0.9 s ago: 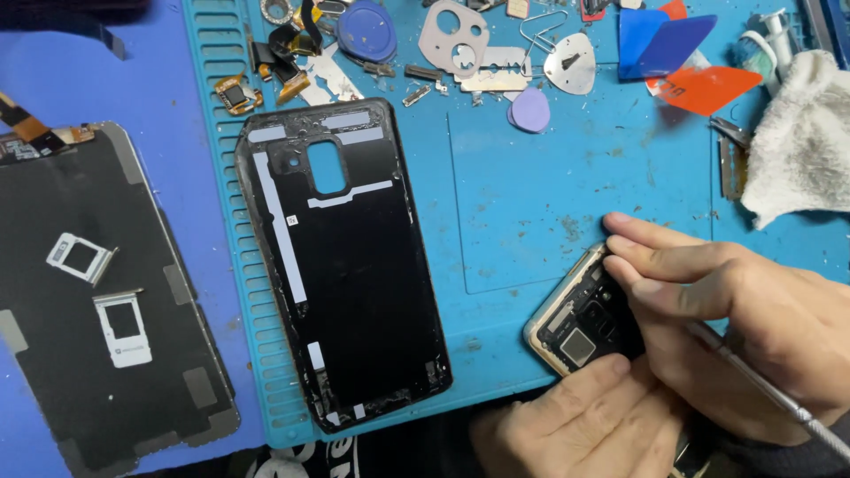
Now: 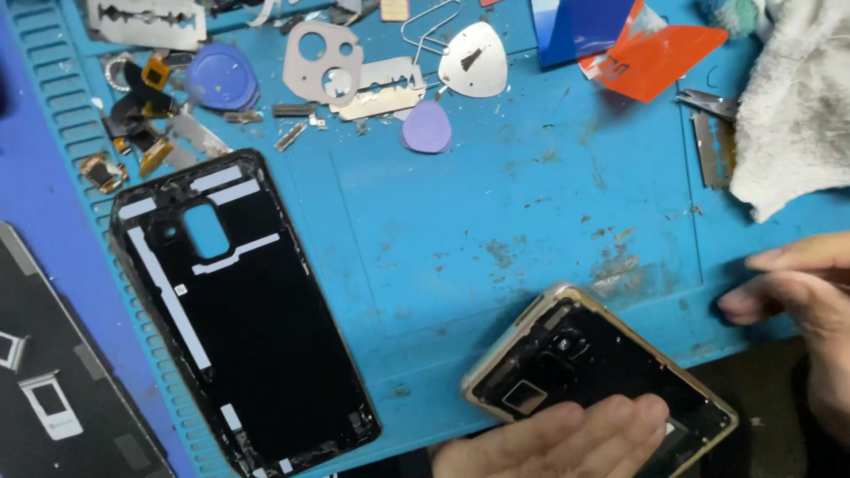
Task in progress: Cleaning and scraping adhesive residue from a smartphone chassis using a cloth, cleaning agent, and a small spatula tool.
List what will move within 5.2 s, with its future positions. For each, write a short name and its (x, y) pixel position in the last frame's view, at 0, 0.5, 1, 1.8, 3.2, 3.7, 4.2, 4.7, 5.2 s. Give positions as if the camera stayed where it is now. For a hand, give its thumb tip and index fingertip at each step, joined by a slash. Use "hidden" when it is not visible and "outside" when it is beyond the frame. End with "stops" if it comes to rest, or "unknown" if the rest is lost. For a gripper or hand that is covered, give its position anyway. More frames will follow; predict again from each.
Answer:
gold-edged smartphone chassis: (604, 398) (598, 386) (616, 400) (584, 389) (578, 397) (575, 395) (602, 424) (639, 450) (613, 448)
thin metal spatula: hidden hidden (771, 249) hidden hidden hidden hidden outside outside
cut-off green and white toothbrush: (737, 15) (737, 15) (737, 15) (737, 15) (737, 15) (737, 15) (737, 15) (737, 15) outside
left hand: (619, 451)/(667, 426) (602, 413)/(657, 418) (643, 434)/(667, 428) (618, 443)/(648, 431) (617, 435)/(620, 430) (613, 435)/(619, 425) (639, 458)/(649, 459) outside outside

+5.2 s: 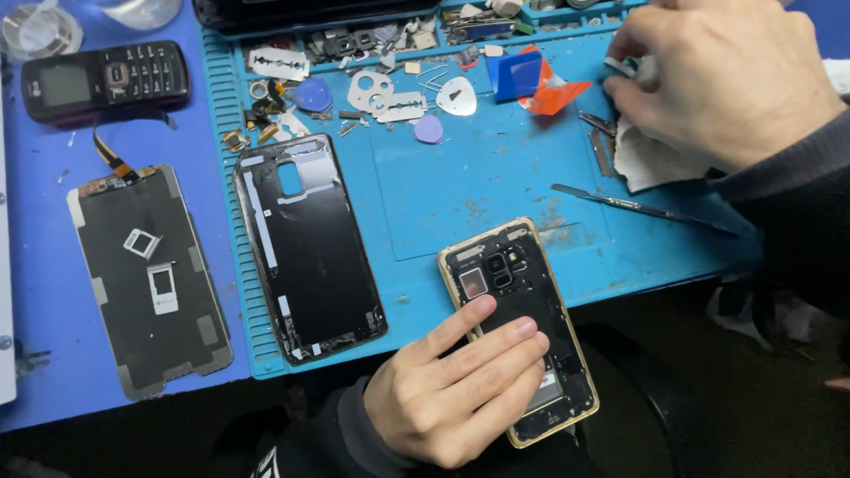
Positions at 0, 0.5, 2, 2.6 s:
gold-edged smartphone chassis: (518, 332) (505, 335) (493, 350) (491, 350)
thin metal spatula: (644, 208) (644, 208) (691, 225) (675, 301)
cut-off green and white toothbrush: (622, 66) (609, 205) (603, 165) (603, 165)
left hand: (531, 376)/(536, 368) (513, 372)/(520, 366) (501, 384)/(497, 387) (502, 380)/(497, 387)
right hand: (627, 74)/(643, 50) (601, 232)/(600, 178) (655, 241)/(646, 230) (577, 282)/(614, 284)

